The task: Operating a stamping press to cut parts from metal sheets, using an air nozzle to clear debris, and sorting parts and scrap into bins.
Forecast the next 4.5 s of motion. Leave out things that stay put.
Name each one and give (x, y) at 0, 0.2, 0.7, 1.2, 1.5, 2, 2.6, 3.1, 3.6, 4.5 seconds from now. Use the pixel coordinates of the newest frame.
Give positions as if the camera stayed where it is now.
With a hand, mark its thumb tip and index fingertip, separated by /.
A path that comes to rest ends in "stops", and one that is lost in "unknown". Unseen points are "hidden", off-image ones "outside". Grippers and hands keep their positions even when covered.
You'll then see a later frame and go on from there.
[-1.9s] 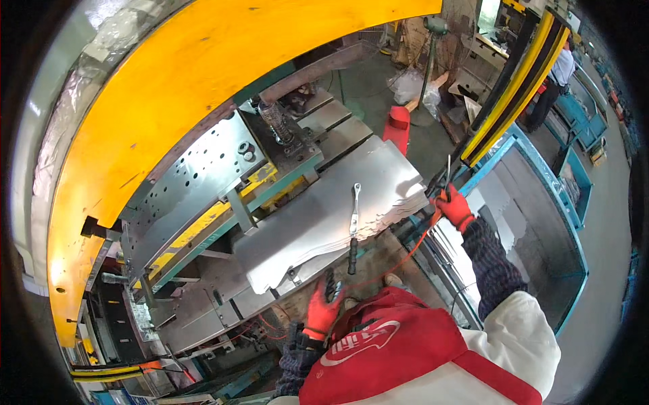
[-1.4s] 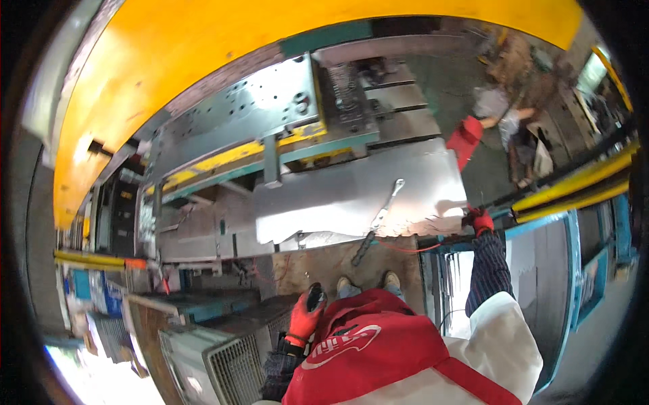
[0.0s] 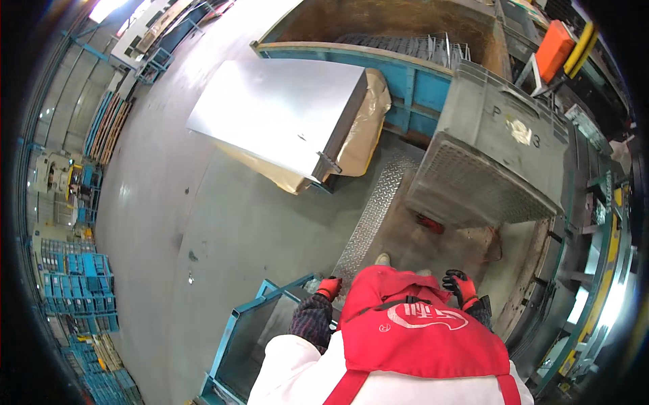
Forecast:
long steel pliers with dark handles: (327, 160) (327, 160) (327, 160) (321, 154) (313, 148) (335, 177) (351, 157) (326, 157) (320, 160) (320, 160)
large metal sheet: (279, 109) (279, 109) (279, 109) (279, 109) (279, 109) (279, 109) (278, 109) (280, 109) (279, 101) (406, 158)
left hand: (342, 281)/(342, 282) (343, 265)/(344, 266) (340, 254)/(340, 252) (313, 262)/(314, 260) (316, 270)/(317, 268) (318, 225)/(317, 219) (296, 149)/(299, 144) (295, 152)/(300, 148) (292, 151)/(288, 140) (258, 190)/(260, 186)
right hand: (453, 276)/(449, 273) (450, 267)/(447, 263) (413, 214)/(408, 213) (334, 172)/(342, 166) (337, 174)/(342, 172) (355, 199)/(360, 191) (366, 185)/(374, 178) (335, 154)/(341, 151) (303, 119)/(303, 120) (521, 213)/(523, 203)

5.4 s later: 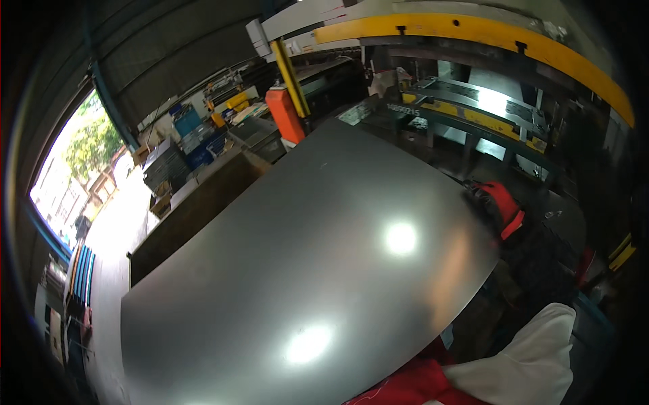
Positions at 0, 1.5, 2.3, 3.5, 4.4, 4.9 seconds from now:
large metal sheet: (314, 278) (405, 191) (436, 177) (435, 186) (419, 194) (426, 186)
left hand: (219, 404)/(222, 398) (294, 354)/(293, 350) (324, 356)/(313, 354) (331, 356)/(322, 357) (347, 348)/(341, 353) (340, 343)/(336, 348)
right hand: (483, 197)/(479, 190) (509, 216)/(508, 217) (528, 176)/(526, 179) (526, 207)/(522, 208) (522, 209)/(515, 206) (510, 206)/(504, 207)

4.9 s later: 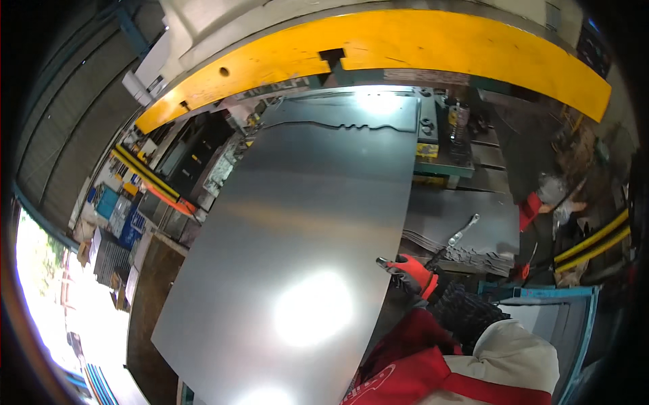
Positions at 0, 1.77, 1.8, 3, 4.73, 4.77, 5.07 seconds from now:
long steel pliers with dark handles: (456, 237) (423, 127) (423, 127) (476, 185) (538, 196) (539, 193) (450, 222)
large metal sheet: (299, 248) (303, 249) (303, 249) (289, 263) (298, 238) (297, 236) (303, 244)
stamped metal blank with notched edge: (345, 111) (339, 111) (339, 110) (388, 169) (466, 214) stops
left hand: outside outside outside outside (247, 397)/(251, 400) (248, 396)/(252, 399) (245, 402)/(251, 404)
right hand: (385, 266)/(381, 265) (426, 153)/(426, 154) (427, 152)/(427, 153) (467, 216)/(459, 207) (527, 213)/(528, 214) (527, 212)/(529, 213) (452, 263)/(447, 255)

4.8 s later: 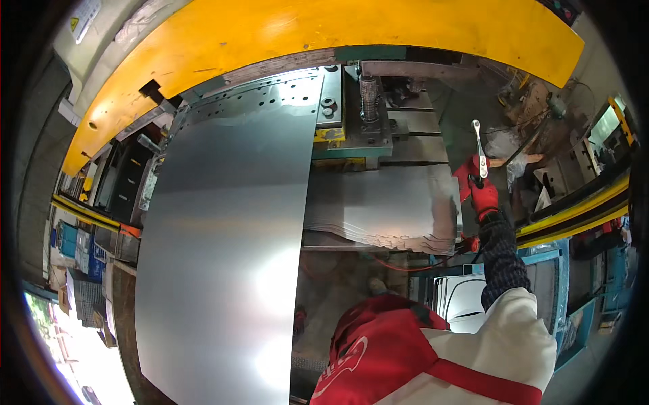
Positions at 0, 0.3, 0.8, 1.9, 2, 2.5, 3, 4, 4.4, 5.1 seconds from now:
long steel pliers with dark handles: (482, 160) (366, 212) (350, 251) (334, 168) (332, 173) (336, 180) (379, 264) (386, 256) (333, 232) (337, 162)
large metal sheet: (225, 243) (233, 250) (227, 267) (219, 253) (220, 253) (212, 262) (223, 238) (225, 269) (219, 267) (231, 253)
left hand: outside outside outside (231, 380)/(235, 372) (229, 376)/(231, 367) (225, 370)/(231, 360) (227, 371)/(242, 364) (235, 373)/(235, 360) (233, 372)/(235, 359) (232, 385)/(242, 380)
right hand: (468, 183)/(471, 183) (373, 260)/(367, 250) (332, 275)/(326, 275) (329, 196)/(328, 196) (327, 204)/(327, 201) (328, 212)/(328, 210) (367, 291)/(369, 286) (376, 283)/(374, 277) (333, 268)/(332, 266) (342, 199)/(345, 197)

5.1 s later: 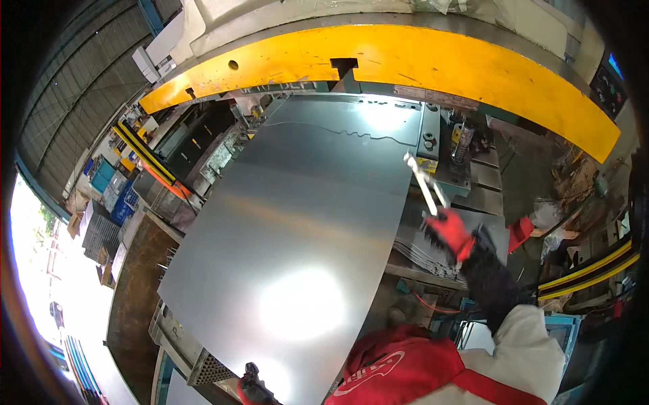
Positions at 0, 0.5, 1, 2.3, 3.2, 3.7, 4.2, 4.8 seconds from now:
long steel pliers with dark handles: (428, 188) (423, 150) (469, 198) hidden (537, 236) (490, 220) (422, 235) (445, 189)
large metal sheet: (294, 243) (292, 245) (285, 254) (294, 254) (293, 232) (293, 235) (290, 242) (315, 205)
stamped metal blank with notched edge: (350, 115) (344, 116) (374, 157) (521, 301) (459, 233) stops
left hand: (244, 369)/(254, 367) (249, 370)/(261, 378) (248, 368)/(257, 371) (243, 365)/(249, 359) (232, 377)/(230, 365) (238, 375)/(234, 366) (240, 364)/(248, 355) (286, 307)/(285, 297)
right hand: (425, 221)/(425, 221) (432, 179)/(439, 173) (453, 218)/(450, 220) (545, 399)/(552, 379) (518, 259)/(516, 256) (459, 269)/(452, 268) (414, 258)/(406, 257) (427, 227)/(413, 231)

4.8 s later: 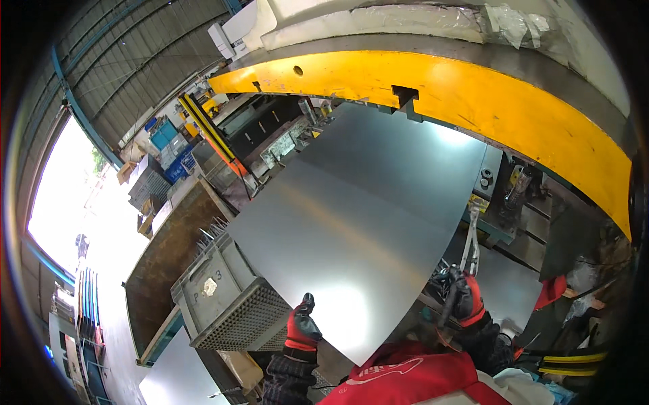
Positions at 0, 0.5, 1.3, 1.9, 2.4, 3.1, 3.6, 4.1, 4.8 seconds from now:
orange air blow gun: (517, 352) (517, 352) (517, 352) (517, 352) (517, 352) (516, 352) (524, 344) (444, 215) (387, 157)
long steel pliers with dark handles: (471, 253) (467, 268) (453, 278) (484, 303) (427, 345) stops
large metal sheet: (360, 218) (350, 219) (351, 222) (346, 239) (358, 223) (341, 238) (348, 239) (331, 245) (323, 253)
left hand: (306, 304)/(309, 295) (296, 307)/(305, 302) (278, 324)/(283, 321) (269, 333)/(280, 328) (264, 321)/(262, 337) (260, 325)/(265, 321) (267, 328)/(274, 329) (273, 344)/(279, 338) (279, 348)/(285, 342)
right hand: (460, 268)/(446, 267) (444, 294)/(436, 293) (439, 304)/(432, 302) (468, 315)/(471, 323) (489, 348)/(491, 350) (506, 345)/(516, 342) (515, 348)/(516, 341) (444, 233)/(444, 220) (391, 171)/(403, 171)

